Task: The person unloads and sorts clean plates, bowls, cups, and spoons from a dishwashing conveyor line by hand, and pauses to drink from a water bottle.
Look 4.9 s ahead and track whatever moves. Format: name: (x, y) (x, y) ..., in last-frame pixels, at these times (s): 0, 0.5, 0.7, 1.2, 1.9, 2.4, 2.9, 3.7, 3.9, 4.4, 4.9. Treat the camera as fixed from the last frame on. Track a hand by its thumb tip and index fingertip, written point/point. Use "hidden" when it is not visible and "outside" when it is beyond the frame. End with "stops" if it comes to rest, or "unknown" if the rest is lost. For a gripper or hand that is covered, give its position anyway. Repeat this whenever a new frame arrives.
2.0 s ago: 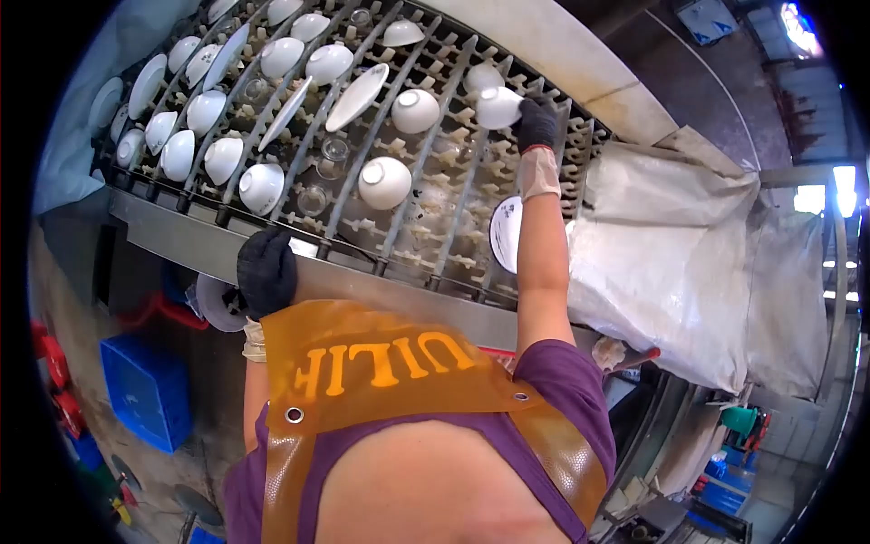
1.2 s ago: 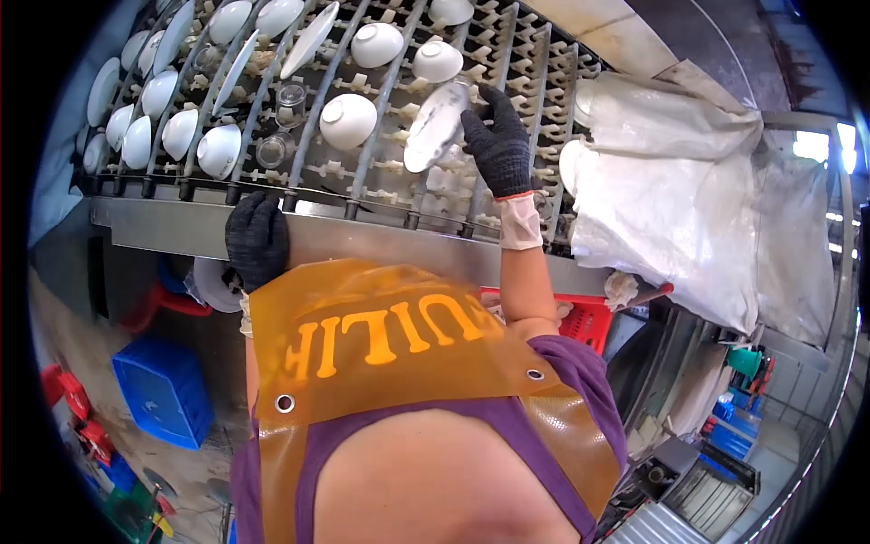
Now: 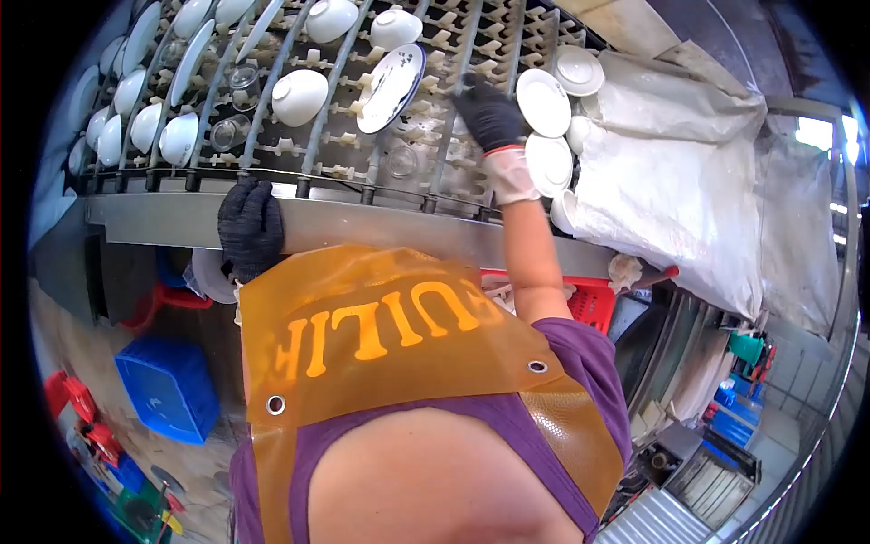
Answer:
white plate: (542, 102) (523, 84) (488, 93) stops
white plate: (548, 163) (548, 163) (548, 163) (554, 137) (503, 141) stops
white bowl: hidden hidden hidden (576, 207) (559, 195) (523, 152) stops
white plate: hidden hidden hidden (605, 103) (605, 103) (605, 103) (605, 103) (591, 106) (601, 95) (553, 103) (553, 103)
white spoon: hidden hidden hidden hidden hidden hidden hidden (643, 115) (643, 115) (641, 99) (639, 83)
left hand: (266, 198)/(263, 183) (283, 198)/(280, 183) (293, 199)/(288, 184) (314, 200)/(312, 184) (339, 203)/(337, 188) (357, 207)/(357, 192) (377, 209)/(377, 194) (399, 214)/(401, 200) (404, 217)/(406, 203) (420, 218)/(421, 206) (439, 222)/(442, 208)
right hand: (451, 102)/(472, 83) (546, 86)/(548, 81) (531, 78)/(535, 70) (565, 156)/(564, 140) (555, 199)/(571, 177) (544, 216)/(540, 185) (580, 108)/(597, 103) (598, 95)/(611, 79) (606, 101)/(613, 84) (604, 120)/(620, 91) (625, 85)/(635, 81)

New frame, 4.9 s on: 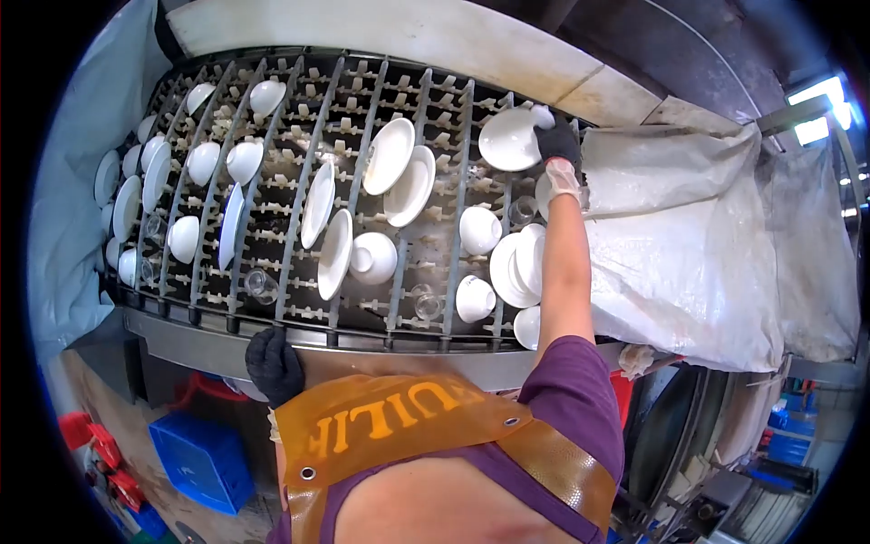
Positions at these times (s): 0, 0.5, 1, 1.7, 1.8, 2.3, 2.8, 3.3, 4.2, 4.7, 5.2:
white plate: (511, 139) (491, 132) stops
white spoon: (542, 117) (562, 337) hidden hidden hidden hidden hidden hidden hidden hidden hidden
clear glass: (523, 209) (523, 209) (520, 204) (441, 208) (435, 218) stops
clear glass: hidden (522, 209) (522, 209) (522, 209) (502, 199) (490, 175) stops
white plate: hidden (545, 189) (545, 189) (545, 189) (545, 189) (545, 193) (541, 170) (532, 162) stops
white plate: hidden (587, 200) (587, 200) (587, 200) (587, 200) (587, 200) (587, 200) (605, 206) (575, 162) stops
white bowl: hidden hidden hidden (590, 250) (590, 250) (590, 250) (590, 250) (590, 250) (582, 236) (567, 207) (567, 207)
white plate: hidden (562, 251) (562, 251) (562, 251) (562, 251) (562, 251) (562, 251) (562, 251) (562, 251) (561, 253) (551, 179)
left hand: (282, 346)/(278, 333) (299, 347)/(295, 335) (315, 352)/(310, 341) (338, 353)/(335, 341) (342, 353)/(338, 341) (357, 356)/(354, 345) (372, 356)/(370, 345) (391, 356)/(390, 344) (424, 358)/(422, 348) (440, 360)/(440, 350) (459, 362)/(460, 350)
right hand: (532, 127)/(547, 117) (571, 330)/(564, 303) (532, 214)/(519, 190) (444, 206)/(457, 172) (475, 182)/(499, 153) (513, 166)/(526, 147) (557, 171)/(547, 152) (606, 198)/(609, 189) (583, 228)/(581, 213) (560, 242)/(563, 219) (543, 223)/(543, 204)

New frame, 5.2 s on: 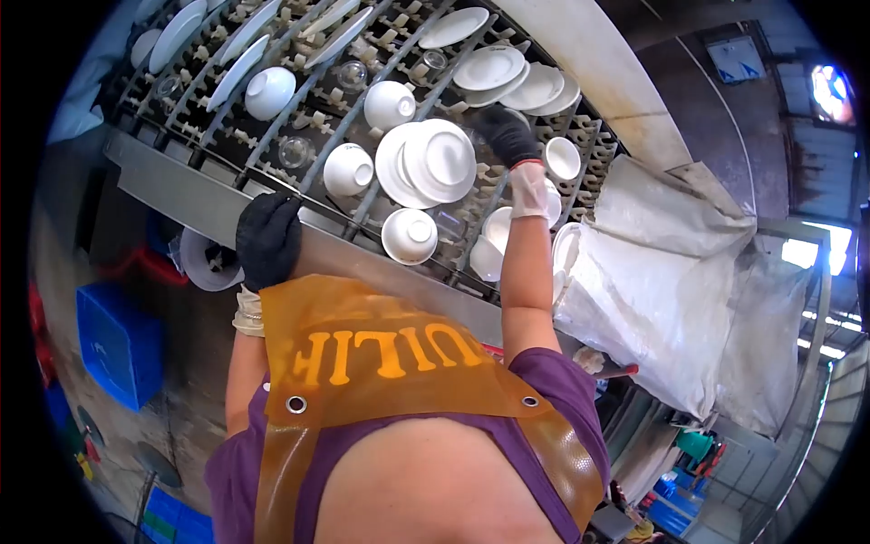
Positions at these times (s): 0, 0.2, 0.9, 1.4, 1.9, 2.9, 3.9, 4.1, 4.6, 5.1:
white plate: (442, 159) (435, 168) (457, 169) (444, 132) stops
white plate: (398, 166) (398, 166) (429, 167) (462, 145) stops
white bowl: (409, 235) (409, 235) (409, 235) (392, 218) (415, 188) (399, 190) stops
white bowl: (500, 228) (500, 228) (500, 228) (509, 231) (486, 168) stops
white bowl: (487, 258) (487, 258) (487, 258) (487, 258) (487, 261) (500, 246) (494, 248) (505, 246) (489, 243) (489, 243)
white bowl: hidden hidden hidden hidden (546, 219) (516, 196) (508, 201) stops
white plates: hidden hidden hidden hidden (575, 250) (575, 250) (570, 248) (583, 236) (629, 182) (622, 177)
clear glass: hidden hidden hidden hidden hidden hidden hidden (571, 256) (571, 256) (564, 240)
left hand: (291, 217)/(294, 199) (298, 223)/(300, 205) (319, 239)/(322, 223) (370, 238)/(394, 200) (417, 211)/(433, 188) (469, 242)/(481, 208) (505, 248)/(519, 225) (532, 262)/(544, 240) (559, 256)/(573, 234) (552, 253)/(574, 241)
right hand: (469, 125)/(479, 111) (439, 159)/(449, 123) (467, 176)/(460, 138) (512, 212)/(502, 189) (496, 240)/(499, 220) (531, 215)/(545, 187) (578, 231)/(581, 216) (595, 228)/(597, 213) (647, 181)/(651, 184) (598, 212)/(600, 198)

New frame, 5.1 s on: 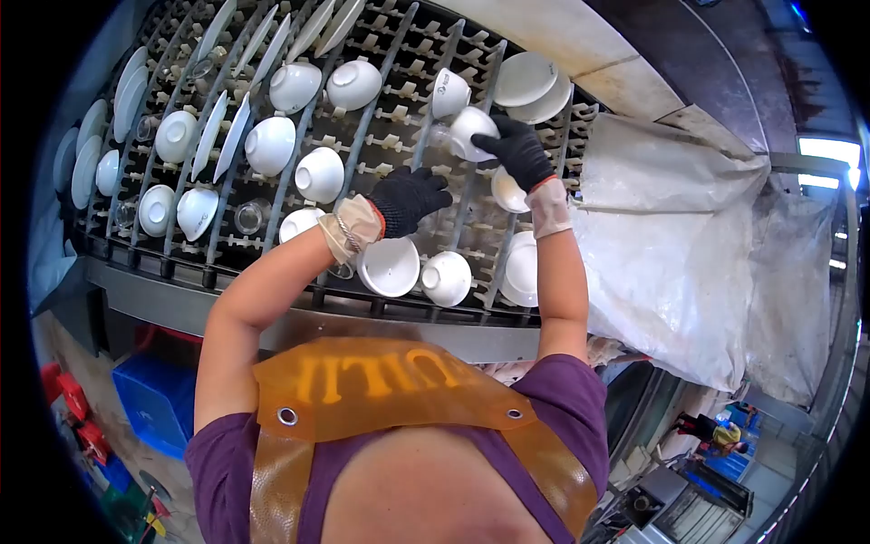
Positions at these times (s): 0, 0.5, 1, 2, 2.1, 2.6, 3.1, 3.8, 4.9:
white bowl: (472, 133) (454, 146) stops
white bowl: (511, 189) (513, 187) (508, 177) (500, 162) stops
white bowl: (450, 92) (450, 92) (453, 74) (461, 97) stops
clear glass: (435, 197) (382, 116) (386, 145) (391, 150) (391, 150) (391, 150) (391, 150) (391, 150) hidden
clear glass: (344, 258) (344, 258) (344, 258) (344, 258) (344, 258) (354, 253) (422, 270) stops
white plate: (521, 268) (521, 268) (521, 268) (521, 268) (521, 268) (530, 272) (516, 249) (482, 211) (482, 211)
white plate: hidden hidden hidden (585, 136) (585, 136) (585, 136) (585, 136) (580, 112) (569, 118)
left hand: (413, 222)/(446, 196) (394, 119)/(394, 105) (382, 170)/(388, 142) (388, 191)/(383, 149) (381, 192)/(377, 151) (365, 257)/(369, 207) (429, 279)/(437, 243) (371, 331)/(366, 324) (407, 330)/(406, 321)
right hand: (474, 141)/(478, 120) (511, 182)/(520, 154) (445, 86)/(461, 56) (502, 259)/(505, 248) (480, 279)/(487, 253) (516, 276)/(529, 251) (536, 276)/(531, 267) (586, 119)/(601, 109) (588, 237)/(591, 222)

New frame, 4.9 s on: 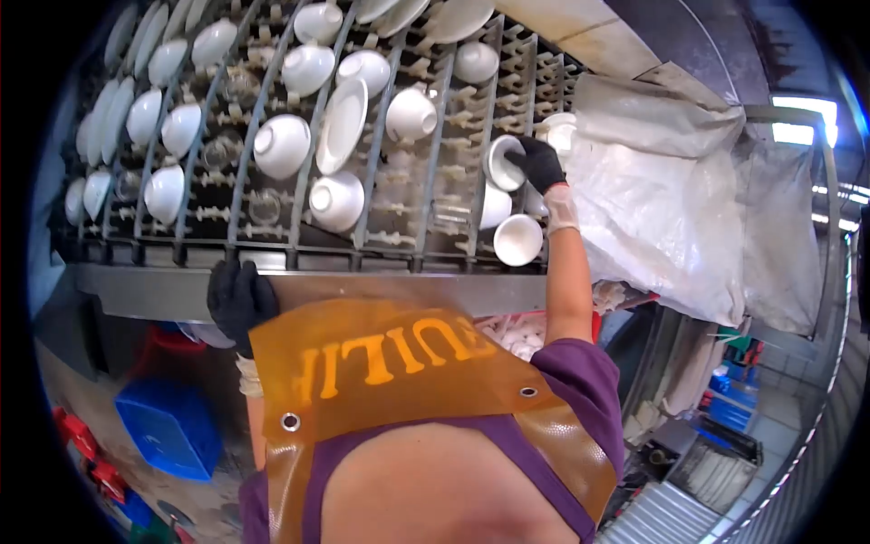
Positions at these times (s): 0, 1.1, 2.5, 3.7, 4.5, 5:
white bowl: (504, 162) (459, 117) hidden hidden hidden hidden
white bowl: hidden (526, 255) (520, 248) (483, 222) stops
white plate: hidden hidden (567, 155) (562, 120) (541, 135) (541, 135)
white dish: hidden hidden hidden (572, 158) (572, 158) (588, 139)
left hand: (255, 277)/(247, 264) (298, 279)/(291, 268) (344, 277)/(344, 272) (382, 278)/(382, 274) (405, 289)/(398, 282) (428, 284)/(425, 281)
right hand: (506, 153)/(510, 137) (434, 228)/(436, 191) (513, 254)/(536, 227) (571, 132)/(576, 117) (555, 94)/(559, 82) (594, 112)/(595, 108)

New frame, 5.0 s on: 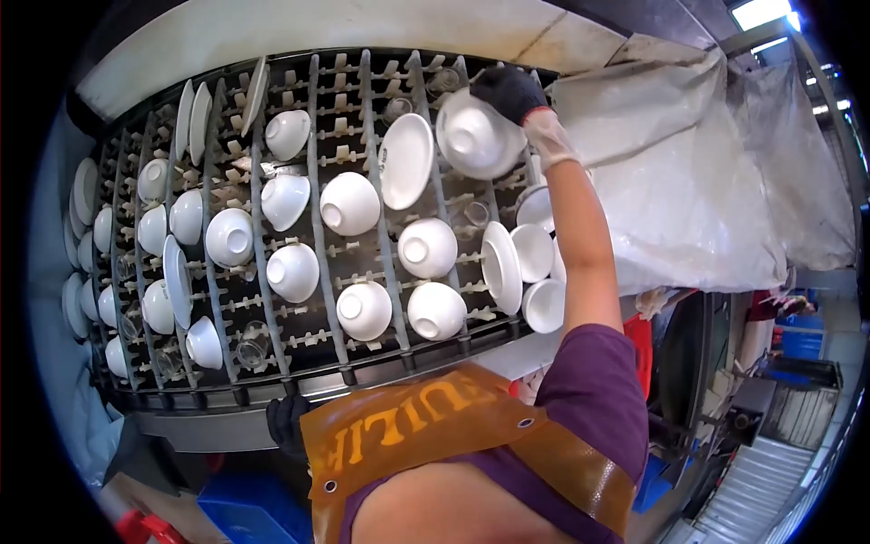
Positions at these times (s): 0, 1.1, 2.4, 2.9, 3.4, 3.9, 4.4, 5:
white dish: (478, 133) (497, 89) stops
white plate: (500, 268) (500, 268) (500, 276) (479, 242) stops
white bowl: (545, 305) (545, 305) (545, 305) (533, 310) (531, 275) stops
white bowl: hidden hidden (587, 158) (587, 158) (587, 158) (576, 132) (530, 91) (530, 91)
white bowl: hidden hidden hidden hidden hidden hidden (574, 131) (564, 107)
left hand: (313, 405)/(307, 404) (351, 400)/(343, 400) (389, 389)/(386, 386) (399, 386)/(397, 381) (418, 380)/(420, 378) (445, 375)/(448, 377) (462, 371)/(458, 370) (471, 368)/(468, 368)
right hand: (472, 92)/(477, 86) (540, 146)/(527, 132) (518, 279)/(502, 278) (528, 282)/(526, 258) (566, 298)/(558, 289) (591, 149)/(590, 136) (567, 131)/(575, 112) (614, 148)/(615, 140)

